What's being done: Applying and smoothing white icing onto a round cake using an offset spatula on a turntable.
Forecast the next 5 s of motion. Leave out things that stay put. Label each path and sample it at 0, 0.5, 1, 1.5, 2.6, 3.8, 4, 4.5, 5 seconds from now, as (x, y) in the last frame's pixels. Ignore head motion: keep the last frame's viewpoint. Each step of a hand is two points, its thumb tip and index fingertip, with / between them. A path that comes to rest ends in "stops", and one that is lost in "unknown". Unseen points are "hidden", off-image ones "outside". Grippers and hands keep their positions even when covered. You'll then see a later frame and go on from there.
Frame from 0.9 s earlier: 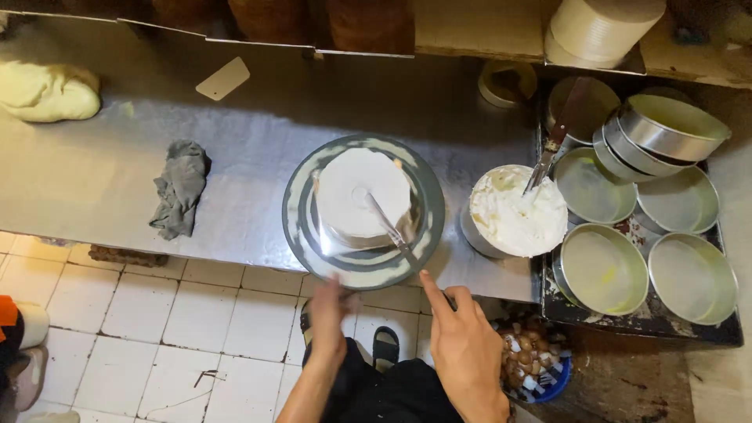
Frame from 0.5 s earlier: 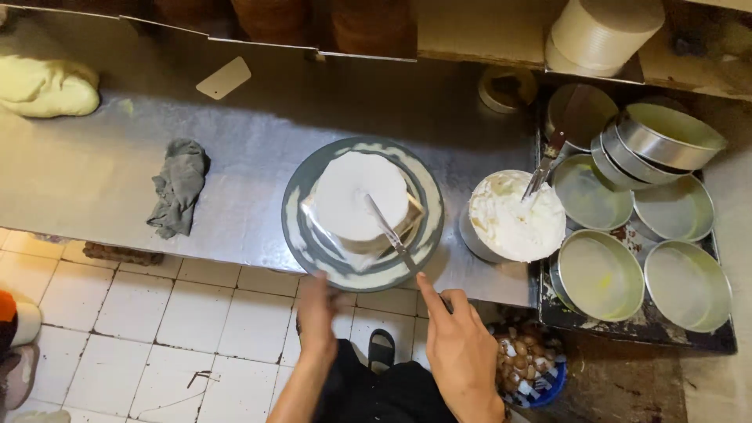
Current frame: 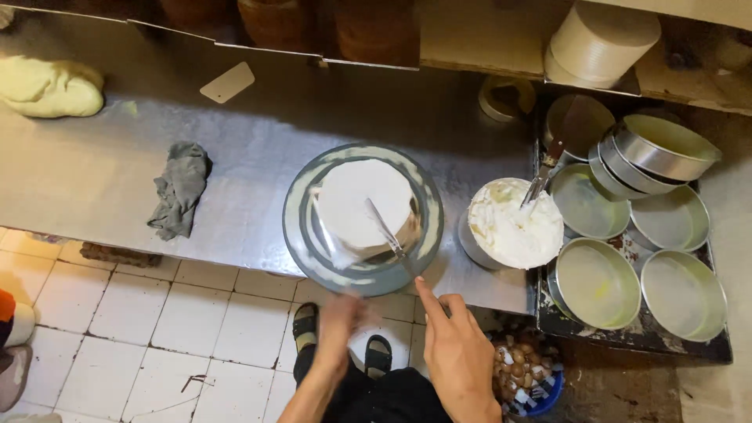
offset spatula with black handle: (404, 261) (404, 260) (385, 287) (536, 279) (575, 307) (327, 203) (330, 209) stops
green patterned cake turntable: (363, 220) (364, 221) (366, 219) (356, 231) (365, 222) (382, 215) (366, 213) (374, 210) (373, 212)
white iced round cake on square board: (365, 207) (364, 207) (369, 206) (355, 219) (371, 207) (396, 195) (380, 196) (389, 191) (390, 192)
left hand: (352, 299)/(366, 308) (401, 345)/(410, 337) (388, 334)/(395, 327) (341, 317)/(345, 303) (354, 294)/(364, 288) (384, 294)/(390, 271) (315, 251)/(320, 228) (368, 290)/(385, 269) (359, 281)/(388, 272)
right hand: (432, 322)/(419, 283) (432, 320)/(418, 282) (415, 333)/(402, 289) (543, 337)/(543, 310) (605, 343)/(580, 341) (336, 196)/(328, 184) (337, 203)/(332, 188) (343, 199)/(336, 185) (347, 192)/(335, 189)

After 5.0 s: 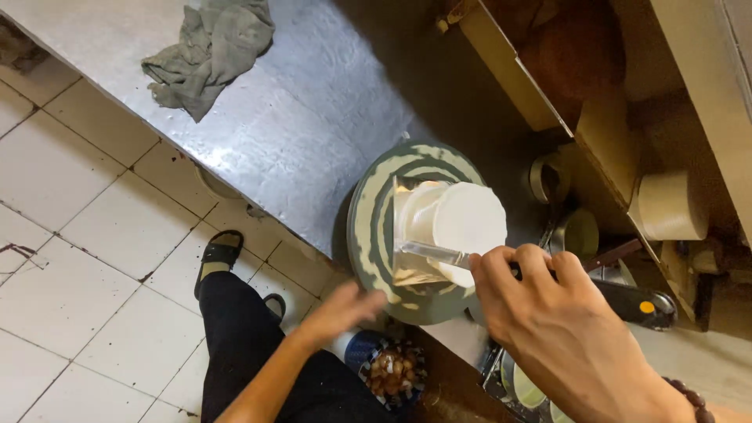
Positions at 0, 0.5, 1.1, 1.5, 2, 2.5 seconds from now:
offset spatula with black handle: (493, 267) (503, 280) (505, 281) (513, 282) (515, 284) (519, 277)
left hand: (382, 298)/(389, 290) (348, 263)/(351, 244) (365, 272)/(356, 258) (348, 249)/(351, 225) (379, 301)/(388, 276) (394, 317)/(399, 296)
right hand: (528, 265)/(517, 252) (516, 284)/(500, 248) (532, 293)/(500, 253) (534, 291)/(491, 249) (535, 297)/(494, 255) (551, 291)/(501, 254)

